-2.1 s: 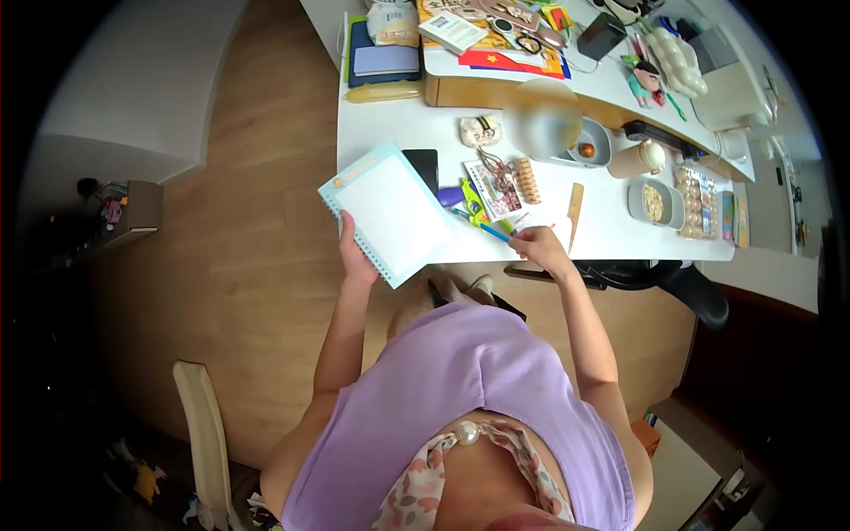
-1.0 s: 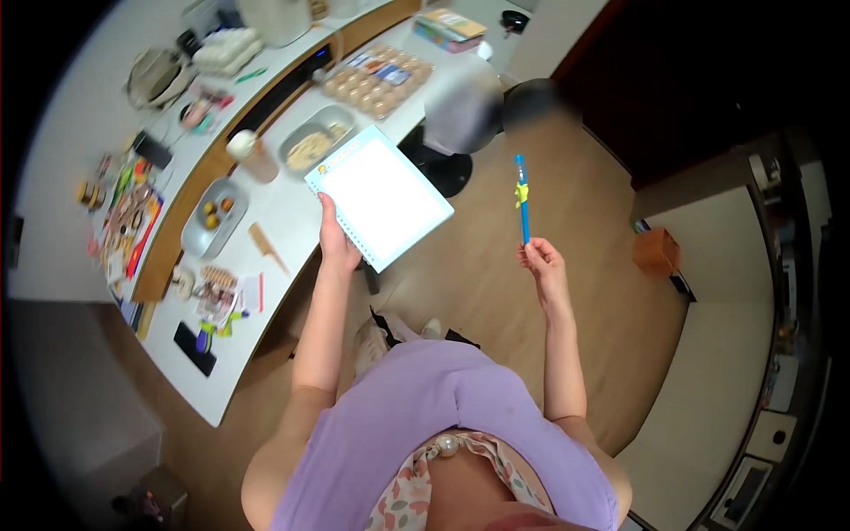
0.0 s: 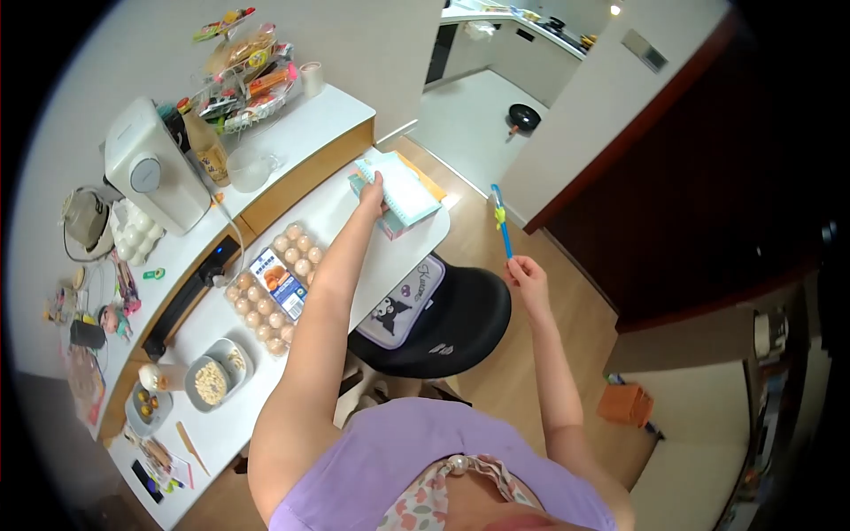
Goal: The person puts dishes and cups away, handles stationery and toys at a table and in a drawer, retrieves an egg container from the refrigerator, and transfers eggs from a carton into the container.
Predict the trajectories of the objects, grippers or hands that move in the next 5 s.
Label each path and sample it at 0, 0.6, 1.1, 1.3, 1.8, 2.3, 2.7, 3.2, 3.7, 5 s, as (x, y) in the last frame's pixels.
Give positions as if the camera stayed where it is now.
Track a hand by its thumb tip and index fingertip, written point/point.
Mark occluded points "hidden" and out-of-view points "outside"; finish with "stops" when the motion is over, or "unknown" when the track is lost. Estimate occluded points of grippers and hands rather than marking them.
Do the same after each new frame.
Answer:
blue pen with green ornament: (502, 220) (391, 191) stops
gray tray of nuts: (218, 374) (218, 374) (218, 374) (218, 374) (218, 374) (223, 367) (219, 378) (227, 394) (124, 327) (103, 288)
gray tray of fruit: (147, 408) (147, 408) (147, 408) (147, 408) (147, 408) (147, 408) (147, 408) (144, 407) (117, 426) (77, 269)
left hand: (379, 175)/(381, 187) (383, 202)/(356, 198) (401, 324)/(397, 318) (371, 407)/(368, 401) (294, 518)/(292, 512) (259, 514)/(258, 509) (182, 467)/(176, 467) (154, 432)/(151, 431) (128, 453)/(126, 455) (77, 288)/(76, 291)
right hand: (509, 262)/(505, 263) (412, 209)/(417, 204) (417, 200)/(417, 190) (389, 259)/(385, 244) (264, 377)/(251, 352) (238, 352)/(235, 334) (234, 365)/(230, 354) (243, 383)/(239, 374) (141, 314)/(144, 304) (107, 258)/(108, 255)

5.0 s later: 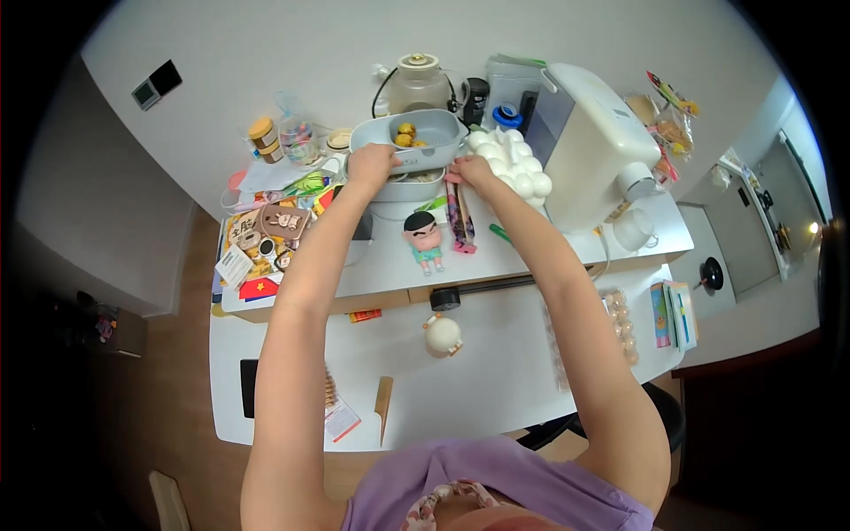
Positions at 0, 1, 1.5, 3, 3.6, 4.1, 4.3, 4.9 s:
gray tray of fruit: (408, 141) (409, 140) (394, 154) stops
beige bottle with white lid: (442, 335) (442, 335) (442, 335) (397, 318) stops
colorful printed card: (298, 391) (298, 391) (298, 391) (308, 390) (340, 407) (336, 402) stops
beige claw hair clip: (329, 388) (329, 388) (329, 388) (329, 388) (329, 370) (336, 359) (336, 362) (334, 341)
gray looped hair clip: (304, 393) (304, 393) (304, 393) (304, 393) (304, 393) (304, 393) (304, 393) (320, 362)
left hand: (398, 160)/(389, 160) (390, 171)/(379, 159) (381, 336)/(383, 320) (299, 412)/(293, 415) (337, 431)/(332, 437) (343, 427)/(334, 430) (340, 427)/(329, 427) (338, 430)/(322, 420)
right hand: (449, 166)/(448, 164) (451, 176)/(451, 171) (462, 362)/(470, 310) (372, 350)/(367, 324) (346, 387)/(338, 369) (347, 378)/(353, 362) (340, 386)/(344, 360) (333, 372)/(337, 359)

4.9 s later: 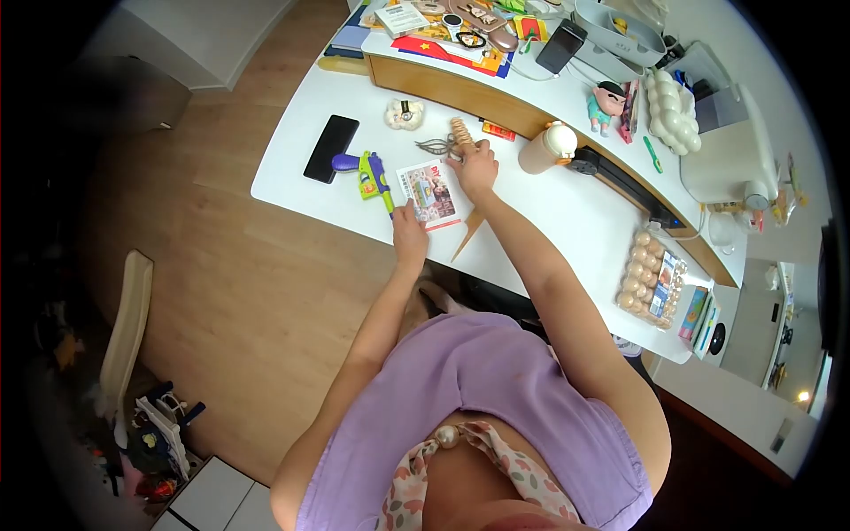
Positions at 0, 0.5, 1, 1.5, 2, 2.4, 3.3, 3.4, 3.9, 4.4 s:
green and purple toy gun: (371, 175) (371, 175) (373, 176) (371, 168) (357, 190) (342, 320) (141, 249) (138, 221) (99, 188) (86, 160)
left hand: (421, 222)/(411, 204) (378, 212)/(370, 201) (387, 193)/(362, 190) (374, 181)/(362, 180) (349, 210)/(346, 205) (328, 337)/(329, 327) (142, 262)/(145, 257) (138, 232)/(142, 228) (97, 197)/(103, 192) (88, 160)/(93, 158)
right hand: (449, 162)/(461, 153) (464, 173)/(473, 152) (500, 239)/(505, 227) (511, 256)/(516, 246) (499, 251)/(503, 239) (423, 274)/(419, 258) (279, 83)/(283, 68) (218, 92)/(218, 78) (108, 177)/(98, 184) (90, 160)/(89, 153)

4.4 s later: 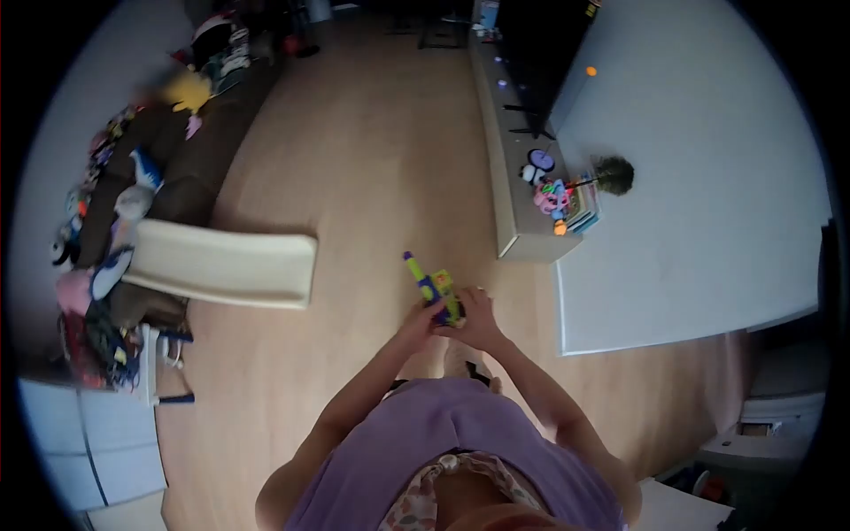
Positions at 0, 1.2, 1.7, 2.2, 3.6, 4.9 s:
green and purple toy gun: (438, 291) (477, 166) (492, 189) (505, 178) hidden hidden
wide beige drawer: (503, 210) (491, 182) (476, 179) (494, 181) (472, 183) hidden
left hand: (439, 299)/(445, 298) (474, 168)/(472, 170) (493, 192)/(489, 189) (472, 185)/(474, 183) (476, 216)/(469, 203) (475, 228)/(476, 226)
right hand: (438, 327)/(456, 285) (479, 218)/(498, 224) (465, 210)/(483, 216) (484, 220)/(497, 215) (480, 198)/(479, 195) (471, 353)/(465, 357)

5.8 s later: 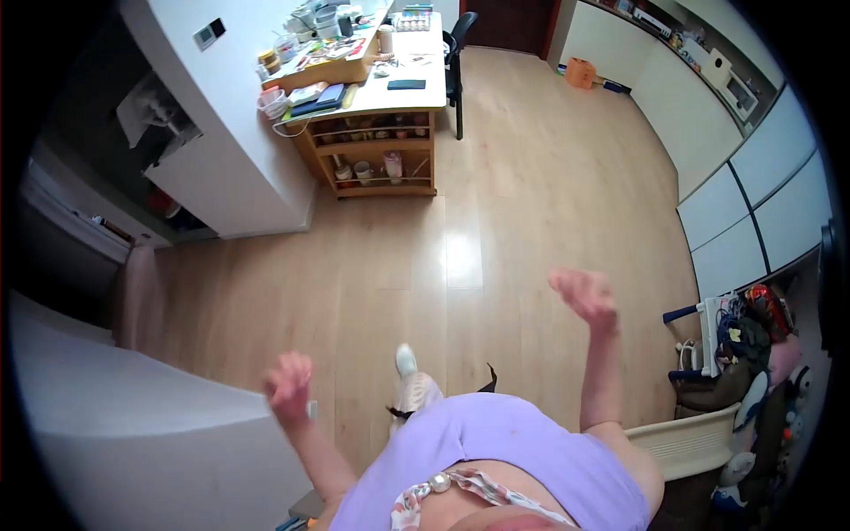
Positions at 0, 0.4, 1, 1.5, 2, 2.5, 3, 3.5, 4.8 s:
left hand: (287, 398)/(291, 400) (309, 131)/(307, 148) (473, 23)/(479, 25) (440, 52)/(433, 54) (460, 28)/(455, 28) outside outside (634, 18)/(629, 10) (764, 122)/(771, 124)
right hand: (588, 300)/(573, 313) (565, 150)/(558, 164) (576, 28)/(571, 30) (505, 19)/(502, 18) (557, 103)/(555, 104) (573, 56)/(573, 57) (551, 110)/(548, 112) (647, 133)/(645, 136) (802, 214)/(806, 218)

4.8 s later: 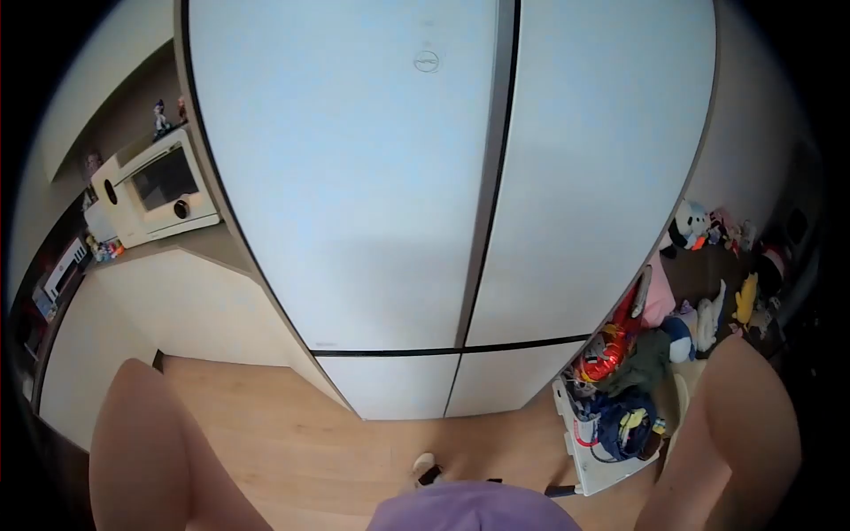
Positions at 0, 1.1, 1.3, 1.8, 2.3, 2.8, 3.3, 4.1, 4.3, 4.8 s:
white refrigerator door: (352, 166) (346, 162) (335, 157) (285, 181) (228, 216) (172, 259) (172, 259) (248, 258) (267, 257) (312, 258)
long white plastic bin: hidden hidden hidden (372, 125) (372, 125) (375, 127) (375, 133) (393, 181) (450, 240) (613, 363)
left hand: outside (415, 343)/(415, 342) (396, 351)/(412, 349) unknown
right hand: (721, 300)/(733, 287) (515, 204)/(529, 157) (515, 204)/(531, 157) (499, 193)/(505, 162) (351, 155)/(352, 121) (343, 143)/(343, 124) (346, 134)/(341, 125) (376, 222)/(374, 223) (462, 292)/(459, 301) (638, 404)/(640, 421)

